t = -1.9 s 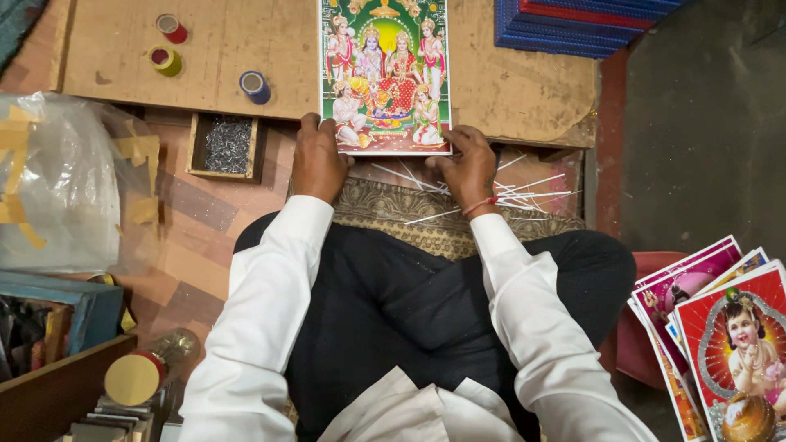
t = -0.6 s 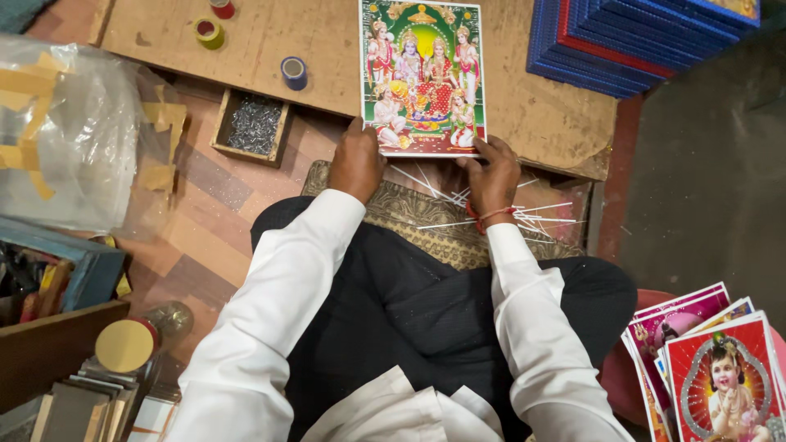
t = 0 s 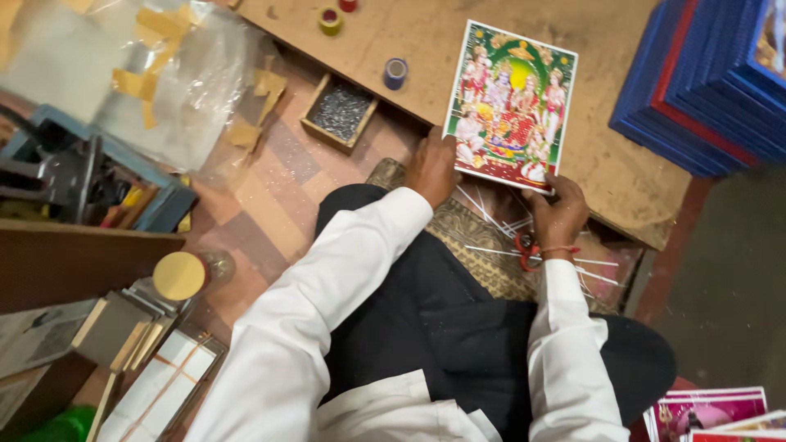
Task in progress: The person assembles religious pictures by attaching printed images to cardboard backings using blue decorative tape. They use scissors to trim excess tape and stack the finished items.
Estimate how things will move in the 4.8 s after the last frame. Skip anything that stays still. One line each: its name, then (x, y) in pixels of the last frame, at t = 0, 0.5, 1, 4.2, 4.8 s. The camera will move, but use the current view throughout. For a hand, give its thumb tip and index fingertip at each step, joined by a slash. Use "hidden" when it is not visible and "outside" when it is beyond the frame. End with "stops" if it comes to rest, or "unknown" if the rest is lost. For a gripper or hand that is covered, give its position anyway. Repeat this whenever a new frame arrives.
left hand: (453, 168)/(451, 148) (376, 145)/(361, 118) (221, 101)/(171, 85) unknown
right hand: (525, 189)/(546, 172) (452, 265)/(458, 250) (452, 258)/(457, 249) (451, 228)/(544, 182) (524, 199)/(552, 174)

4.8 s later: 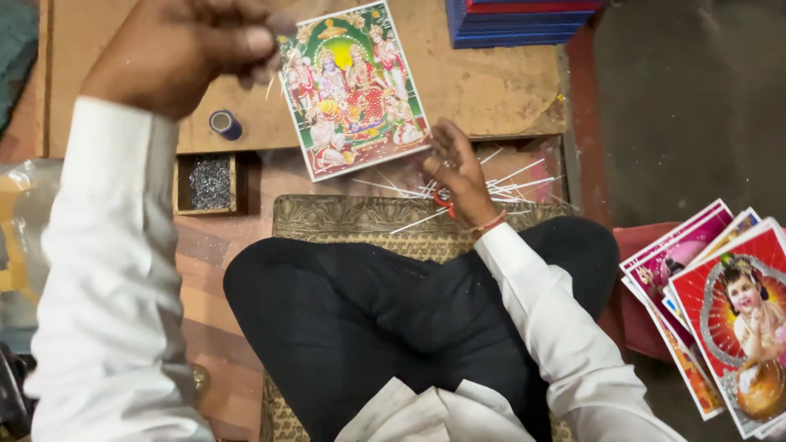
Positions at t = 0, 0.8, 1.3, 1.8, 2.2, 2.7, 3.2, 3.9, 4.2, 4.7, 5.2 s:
clear plastic sheet: (338, 117) (355, 123) (357, 115) (354, 104) (354, 106) (351, 111) (354, 111) (352, 110) (347, 97) stops
left hand: (261, 41)/(279, 32) (343, 187)/(308, 152) (330, 164)/(302, 137) (331, 180)/(309, 134) (336, 184)/(307, 137) (325, 182)/(276, 138) (326, 180)/(290, 140) (324, 181)/(309, 157) (310, 169)/(305, 151) stops
right hand: (426, 165)/(443, 122) (433, 145)/(437, 139) (425, 153)/(429, 138) (408, 159)/(424, 127) (411, 171)/(415, 136) (412, 169)/(415, 136) (414, 168)/(421, 126) (412, 168)/(419, 139) (414, 157)/(417, 139) (413, 153)/(418, 137) (416, 150)/(419, 139)

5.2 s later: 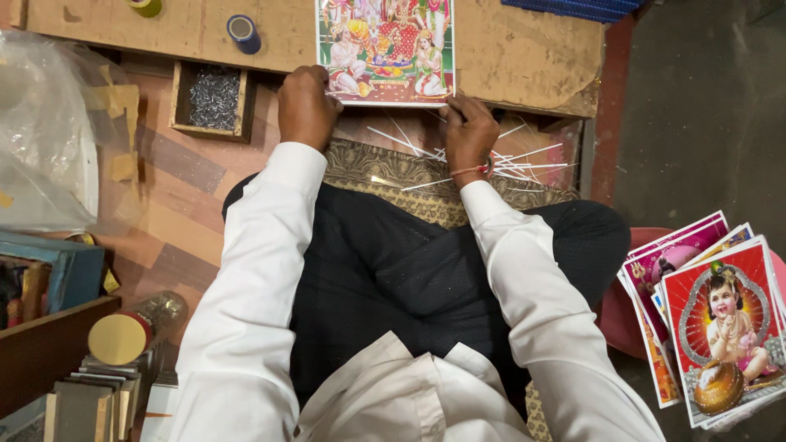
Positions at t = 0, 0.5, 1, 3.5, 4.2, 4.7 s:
left hand: (336, 101)/(327, 83) (344, 106)/(337, 94) (309, 28)/(301, 5) unknown
right hand: (445, 104)/(451, 92) (448, 104)/(456, 86) (460, 54)/(472, 32) (433, 121)/(445, 68) (457, 105)/(461, 87) (459, 94)/(463, 72)

